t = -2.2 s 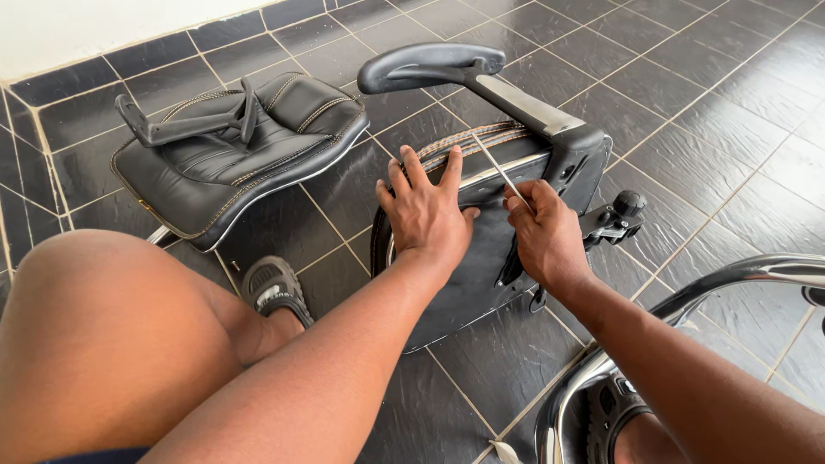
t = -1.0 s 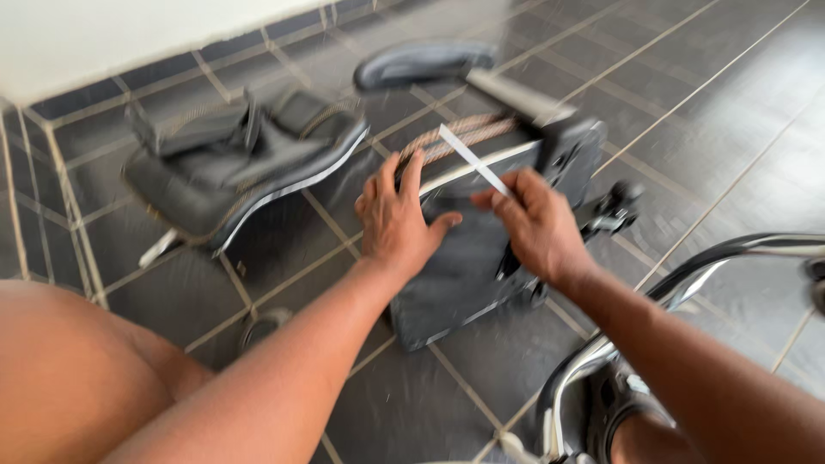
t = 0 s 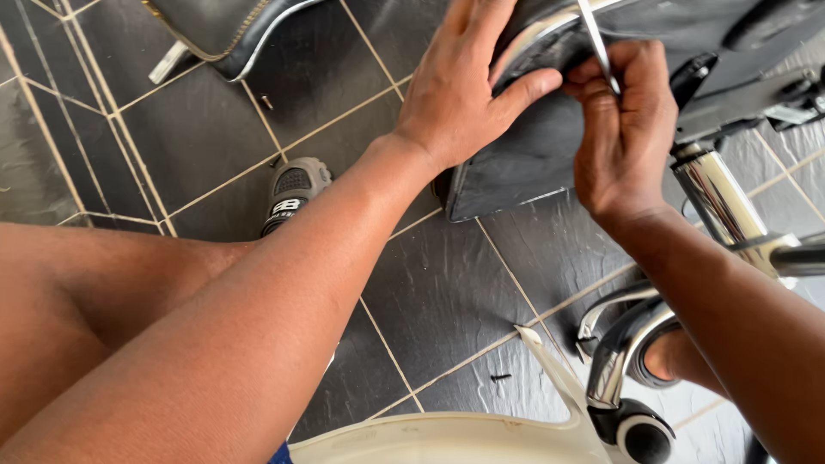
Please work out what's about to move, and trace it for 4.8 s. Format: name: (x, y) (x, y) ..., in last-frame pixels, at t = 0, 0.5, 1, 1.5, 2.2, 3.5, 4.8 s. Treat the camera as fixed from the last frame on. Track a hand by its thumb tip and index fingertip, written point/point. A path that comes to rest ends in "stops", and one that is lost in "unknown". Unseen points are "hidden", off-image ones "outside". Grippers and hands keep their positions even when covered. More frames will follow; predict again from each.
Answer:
black office chair seat with chrome wheeled base: (651, 103) (649, 102) (656, 63) (720, 40) (819, 18) outside outside
silver L-shaped hex key: (597, 41) (574, 36) (523, 32) outside outside (531, 91) (545, 111)
green and black screwdriver handle: hidden hidden hidden hidden (465, 104) (465, 104) (471, 151)
left hand: (551, 80)/outside (503, 60)/(485, 12) (496, 42)/(442, 97) (590, 32)/(551, 33) (617, 124)/(595, 35) (489, 171)/(486, 126) (469, 149)/(466, 155)
right hand: (606, 80)/(594, 76) (597, 77)/(579, 89) (583, 66)/(551, 52) (627, 83)/(645, 73) (700, 31)/(731, 70) (533, 111)/(545, 127) (541, 134)/(527, 147)

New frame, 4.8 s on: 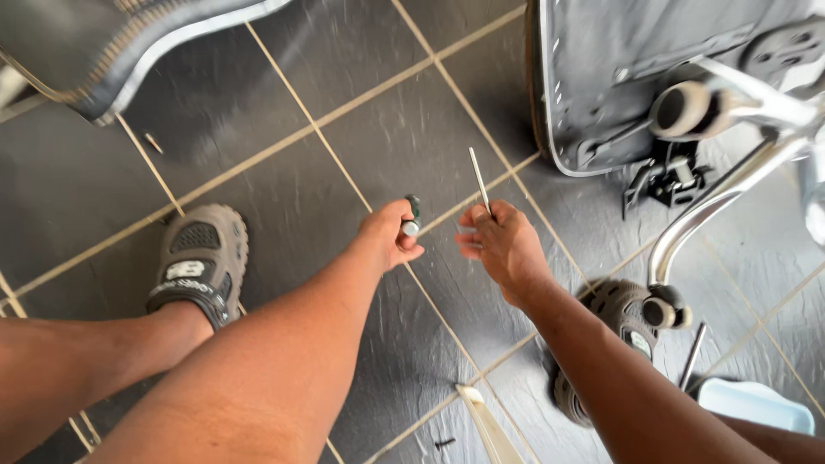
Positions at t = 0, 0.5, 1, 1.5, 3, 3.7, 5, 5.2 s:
silver L-shaped hex key: (481, 183) (561, 107) (696, 96) (734, 127) (670, 148) (665, 167) outside outside
green and black screwdriver handle: (411, 217) (435, 115) (436, 46) (450, 22) (440, 49) (469, 74) (747, 159) (780, 115)
left hand: (410, 213)/(408, 217) (410, 100)/(412, 110) outside outside outside (440, 5)/outside (734, 117)/(707, 111) (772, 70)/(743, 65)
right hand: (477, 208)/(466, 218) (573, 145)/(557, 138) (780, 163)/(719, 144) (800, 190)/(741, 174) (757, 203)/(698, 196) (726, 216)/(676, 210) outside outside

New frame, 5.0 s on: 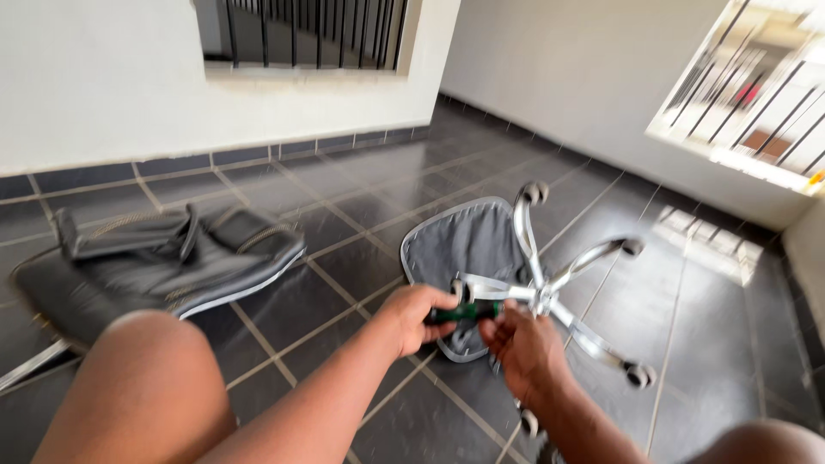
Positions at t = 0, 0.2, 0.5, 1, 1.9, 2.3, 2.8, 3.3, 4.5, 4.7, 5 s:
black office chair seat with chrome wheeled base: (490, 271) (490, 271) (490, 271) (490, 271) (490, 271) (490, 271) (529, 252) (524, 258) (420, 287) (419, 289) (413, 287)
silver L-shaped hex key: (508, 308) (507, 293) (503, 295) (496, 299) (575, 309) (577, 301) (560, 289) (535, 287) hidden hidden hidden
green and black screwdriver handle: (463, 312) (460, 296) (444, 283) (450, 308) (504, 332) (526, 336) (517, 336) (507, 347) (520, 404) (537, 392) (503, 384)
left hand: (453, 300)/(449, 300) (450, 284)/(448, 284) (434, 273)/(430, 274) (437, 297)/(432, 296) (501, 308)/(504, 308) (512, 296)/(509, 300) (552, 260)/(545, 243) (509, 271)/(507, 262) (356, 293)/(332, 257) (342, 280)/(327, 269) (336, 298)/(330, 289)
right hand: (508, 308)/(507, 307) (505, 287)/(500, 292) (486, 272)/(483, 279) (494, 291)/(490, 302) (571, 287)/(575, 295) (571, 277)/(574, 292) (552, 273)/(541, 280) (532, 272)/(522, 277) (467, 392)/(442, 334) (485, 372)/(462, 324) (515, 318)/(493, 289)

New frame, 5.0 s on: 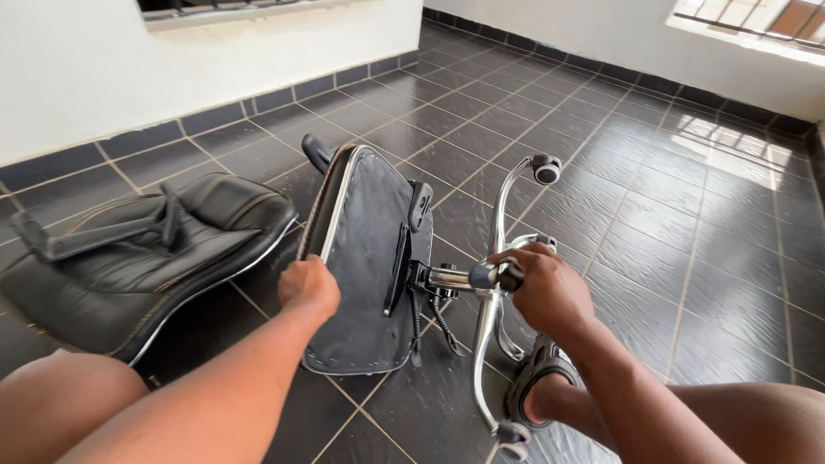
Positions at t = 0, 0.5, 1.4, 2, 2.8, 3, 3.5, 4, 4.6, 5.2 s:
black office chair seat with chrome wheeled base: (402, 268) (348, 301) (343, 303) (361, 302) (430, 298) (436, 308) (454, 302) (445, 309) (390, 345) (378, 358)
silver L-shaped hex key: hidden (392, 272) (358, 351) (384, 330) (456, 360) (460, 343) (473, 295) (487, 238) (411, 276) (442, 284)
green and black screwdriver handle: (513, 368) (453, 360) (416, 421) (446, 393) (498, 438) (482, 445) (483, 422) (464, 326) (415, 378) (415, 371)
left hand: (321, 280)/(313, 271) (322, 344)/(306, 333) (292, 278)/(270, 299) (335, 275)/(317, 290) (443, 281)/(401, 269) (445, 288)/(411, 270) (448, 303)/(422, 286) (436, 340)/(399, 290) (394, 249)/(346, 244) (313, 335)/(297, 262)
right hand: (521, 290)/(493, 258) (379, 293)/(390, 279) (347, 375)/(348, 360) (378, 370)/(384, 340) (433, 395)/(445, 345) (423, 399)/(450, 348) (431, 369)/(432, 342) (433, 223)/(443, 253) (362, 287)/(379, 306) (399, 304)/(412, 286)

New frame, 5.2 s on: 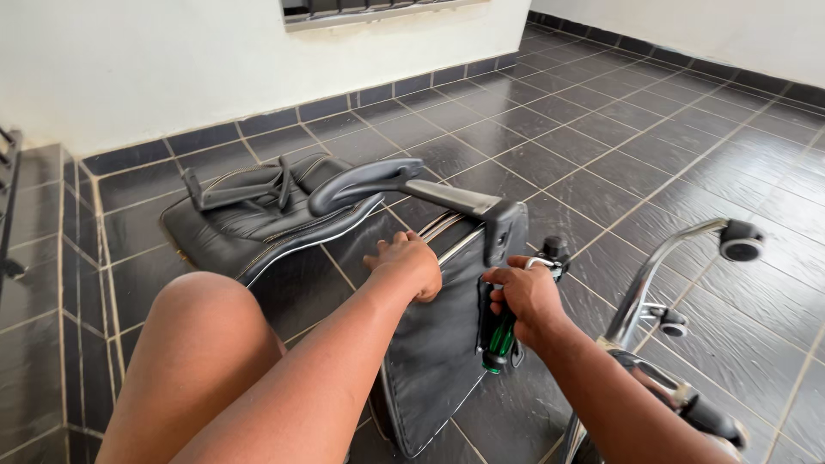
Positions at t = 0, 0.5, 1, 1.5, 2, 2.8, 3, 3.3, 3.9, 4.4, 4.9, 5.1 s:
black office chair seat with chrome wheeled base: (470, 316) (459, 304) (461, 310) (473, 313) (467, 315) (450, 333) (446, 337) (447, 341) (452, 336) (460, 340) stops
silver L-shaped hex key: (536, 263) (564, 269) (572, 270) (583, 265) (578, 270) (569, 264) (564, 267) (552, 267) (527, 270) (532, 256) (546, 253) (534, 261)
green and black screwdriver handle: (500, 339) (497, 309) (495, 280) (506, 279) (505, 286) (491, 277) (485, 269) (479, 273) (485, 262) (492, 255) (500, 256) (493, 255)
left hand: (414, 290)/(406, 227) (379, 304)/(357, 301) (386, 291)/(369, 261) (447, 256)/(456, 190) (493, 241)/(473, 205) (453, 259)/(440, 229) (455, 258)/(441, 230) (456, 262)/(459, 229) (473, 280)/(467, 265) (477, 278)/(479, 241) (481, 285)/(501, 245) (477, 283)/(496, 245)
right hand: (493, 275)/(505, 262) (524, 261)/(521, 253) (526, 252)/(530, 238) (540, 255)/(541, 240) (538, 258)/(539, 244) (528, 252)/(531, 239) (525, 249)/(522, 237) (523, 248)/(510, 246) (530, 248)/(521, 253) (516, 232)/(522, 261) (537, 228)/(542, 249) (537, 240)/(535, 257)

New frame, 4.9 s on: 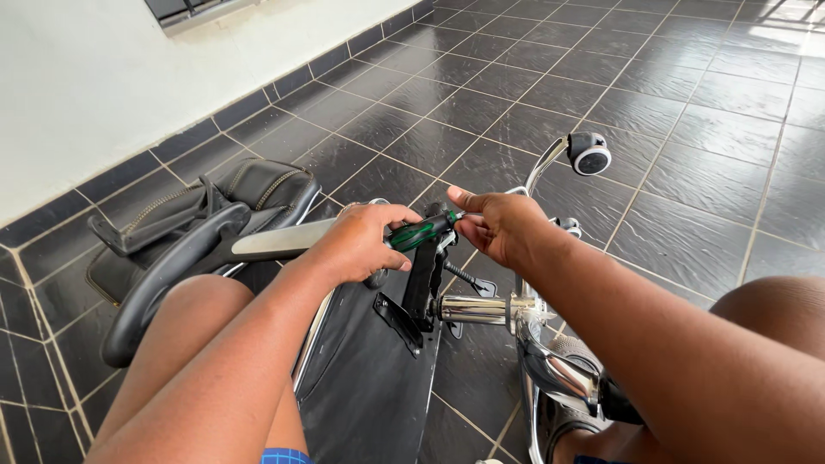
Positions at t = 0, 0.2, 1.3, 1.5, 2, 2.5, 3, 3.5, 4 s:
black office chair seat with chrome wheeled base: (397, 325) (398, 329) (389, 335) stops
silver L-shaped hex key: (467, 215) (459, 226) (418, 226) (400, 255) (390, 271) (390, 270) (377, 268) (383, 269) (385, 269)
green and black screwdriver handle: (420, 232) (413, 233) (396, 296) (393, 325) (384, 341) (379, 339) (365, 339) (369, 342) (372, 341)
left hand: (405, 269)/(417, 221) (400, 269)/(411, 223) (394, 254)/(396, 234) (357, 236)/(360, 204) (362, 247)/(369, 214) stops
right hand: (450, 192)/(463, 212) (457, 203)/(460, 222) (409, 237)/(417, 219) (391, 265)/(390, 254) (381, 285)/(386, 267) (376, 284)/(385, 268) (361, 279)/(369, 277) (375, 309)/(367, 273) (385, 300)/(386, 275)

